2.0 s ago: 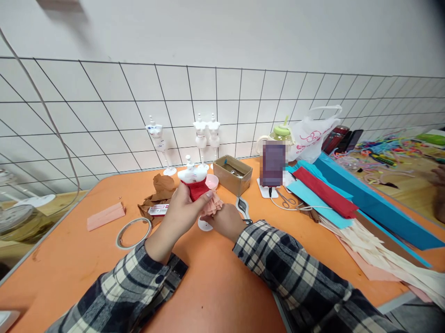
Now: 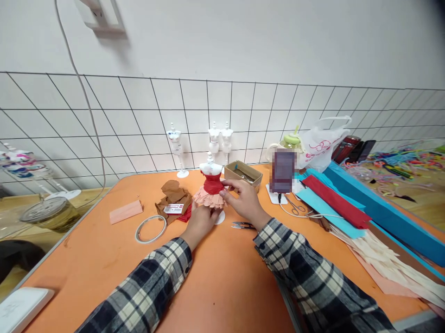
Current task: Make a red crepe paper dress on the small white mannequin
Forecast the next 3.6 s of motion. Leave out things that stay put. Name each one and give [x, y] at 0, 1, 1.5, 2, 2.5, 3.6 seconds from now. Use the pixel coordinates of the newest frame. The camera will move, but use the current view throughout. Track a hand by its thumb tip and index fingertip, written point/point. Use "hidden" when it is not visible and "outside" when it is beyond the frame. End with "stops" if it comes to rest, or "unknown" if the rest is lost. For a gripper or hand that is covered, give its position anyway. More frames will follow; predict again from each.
small white mannequin in red and pink dress: [213, 187] [215, 190] [215, 192] [216, 191] [208, 186] [206, 172]
left hand: [220, 209]/[220, 211] [218, 212]/[222, 203] [218, 213]/[224, 203] [220, 213]/[224, 208] [214, 212]/[215, 212] [212, 205]/[211, 194]
right hand: [221, 191]/[220, 184] [220, 193]/[225, 188] [222, 193]/[226, 190] [230, 188]/[232, 192] [234, 198]/[232, 199] [242, 224]/[238, 221]

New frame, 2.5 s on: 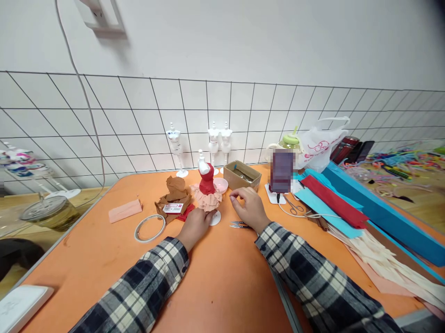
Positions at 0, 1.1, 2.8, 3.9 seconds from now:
small white mannequin in red and pink dress: [207, 186] [206, 171] stops
folded pink crepe paper: [125, 211] [125, 211] [125, 198] [158, 223]
thin white tape roll: [149, 228] [149, 228] [149, 228] [139, 251]
left hand: [212, 212]/[214, 212] [211, 205]/[210, 194] [134, 198]/[133, 198] [153, 219]/[155, 224]
right hand: [232, 198]/[231, 199] [240, 224]/[236, 221] [242, 218]/[240, 218] [149, 261]/[150, 261]

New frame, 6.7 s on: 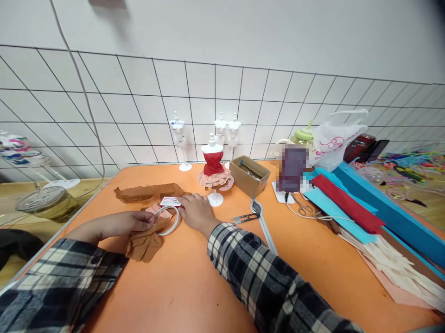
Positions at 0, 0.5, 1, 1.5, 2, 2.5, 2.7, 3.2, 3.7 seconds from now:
wide brown crepe paper scrap: [145, 244] [179, 246] [192, 288] [199, 249] [183, 240] [173, 234] [163, 214] stops
narrow brown crepe paper strip: hidden [200, 222] [224, 226] [224, 230] [231, 227] [231, 227] [229, 228] [223, 230] [220, 230]
left hand: [155, 227]/[146, 228] [196, 221]/[191, 231] [218, 244]/[208, 245] [205, 244]/[205, 234] [165, 235]/[165, 231] [164, 235]/[166, 233] [163, 234]/[164, 227] [218, 246]/[216, 235] [161, 234]/[165, 222]
right hand: [180, 208]/[177, 199] [192, 227]/[189, 212] [230, 222]/[232, 231] [230, 230]/[228, 226] [184, 259]/[189, 245] [181, 247]/[177, 236] [213, 237]/[207, 230] [234, 230]/[230, 230] [231, 225]/[224, 224]

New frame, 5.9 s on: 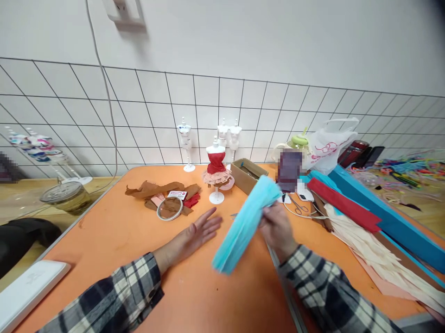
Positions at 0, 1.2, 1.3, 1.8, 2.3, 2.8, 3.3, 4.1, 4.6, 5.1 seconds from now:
small black-handled thread snips: [234, 216] [240, 217] [243, 219] [244, 226] [236, 228] [225, 237] [230, 245] [249, 215] [241, 238] [241, 222]
folded light blue crepe paper: [245, 225] [203, 249] [201, 249] [203, 247] [197, 259] [193, 250] [192, 254] [220, 205] [212, 219] [193, 224]
left hand: [190, 223]/[215, 210] [209, 247]/[205, 240] [211, 243]/[207, 240] [217, 235]/[221, 230] [222, 244]/[227, 240] [214, 229]/[215, 234] [213, 241]/[214, 237] [206, 215]/[213, 208] [215, 237]/[229, 228] [208, 216]/[214, 205]
right hand: [263, 205]/[259, 198] [249, 219]/[240, 211] [252, 219]/[241, 213] [237, 217]/[236, 221] [221, 234]/[229, 234] [228, 238]/[227, 249] [226, 238]/[225, 250] [237, 217]/[241, 220] [240, 228]/[235, 228] [233, 221]/[229, 224]

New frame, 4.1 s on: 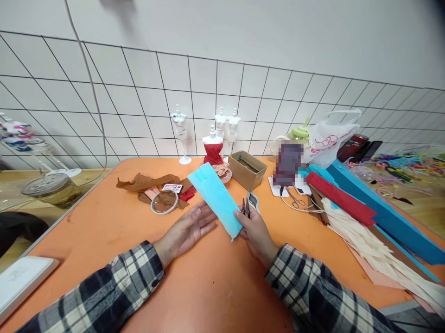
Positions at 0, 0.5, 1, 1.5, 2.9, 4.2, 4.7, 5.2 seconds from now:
small black-handled thread snips: [246, 209] [238, 232] [238, 216] [236, 206] [216, 236] [219, 232] stops
folded light blue crepe paper: [216, 199] [207, 213] [188, 218] [184, 213] [188, 213] [196, 214] stops
left hand: [202, 209]/[209, 201] [210, 232]/[225, 222] [203, 210]/[210, 198] [207, 206]/[208, 210] [211, 209]/[209, 216] [214, 211]/[211, 219] [215, 211]/[213, 226] [215, 212]/[216, 224]
right hand: [233, 211]/[237, 214] [237, 222]/[232, 222] [230, 215]/[226, 217] [225, 205]/[227, 203] [212, 220]/[211, 232] [215, 218]/[212, 231] [217, 218]/[215, 232] [217, 217]/[216, 233]

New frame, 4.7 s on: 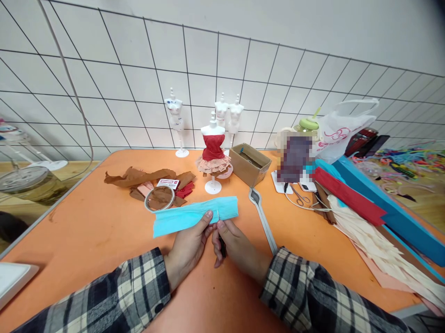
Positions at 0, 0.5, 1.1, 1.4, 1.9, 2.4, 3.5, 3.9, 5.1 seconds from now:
small black-handled thread snips: [220, 236] [222, 233] [227, 220] [220, 232] [214, 236] [214, 232] [217, 229] stops
folded light blue crepe paper: [195, 216] [196, 216] [202, 215] [197, 236] [191, 243] [191, 245] [192, 243] [193, 243] [197, 246]
left hand: [216, 212]/[213, 228] [216, 214]/[216, 226] [229, 238]/[229, 245] [192, 262]/[205, 195] [212, 236]/[214, 235] [213, 234]/[214, 234] [214, 229]/[214, 219] [213, 226]/[211, 221] [218, 231]/[217, 225]
right hand: [218, 220]/[215, 234] [218, 219]/[216, 235] [225, 215]/[227, 229] [216, 232]/[222, 242] [211, 238]/[219, 248] [212, 231]/[219, 244] [216, 229]/[220, 243] [216, 229]/[221, 241] [215, 228]/[223, 240]

